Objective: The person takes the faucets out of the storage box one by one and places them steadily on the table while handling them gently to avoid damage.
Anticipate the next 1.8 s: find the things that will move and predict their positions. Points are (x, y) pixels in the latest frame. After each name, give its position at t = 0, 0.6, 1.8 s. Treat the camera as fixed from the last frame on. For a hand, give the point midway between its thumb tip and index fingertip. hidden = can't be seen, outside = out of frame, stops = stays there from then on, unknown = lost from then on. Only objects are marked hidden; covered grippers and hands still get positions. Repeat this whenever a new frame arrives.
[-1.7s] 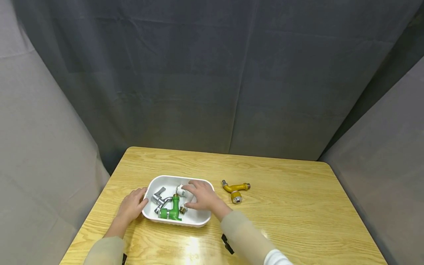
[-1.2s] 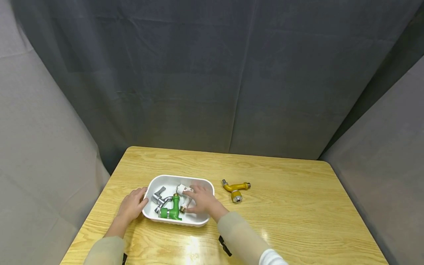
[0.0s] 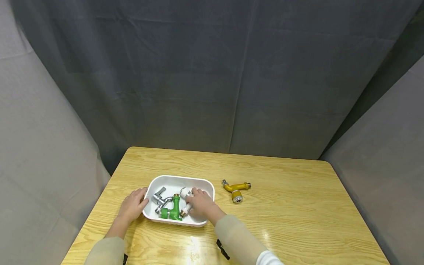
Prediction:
white faucet: (191, 199) (192, 199) (198, 182)
right hand: (195, 205) (196, 207) (199, 185)

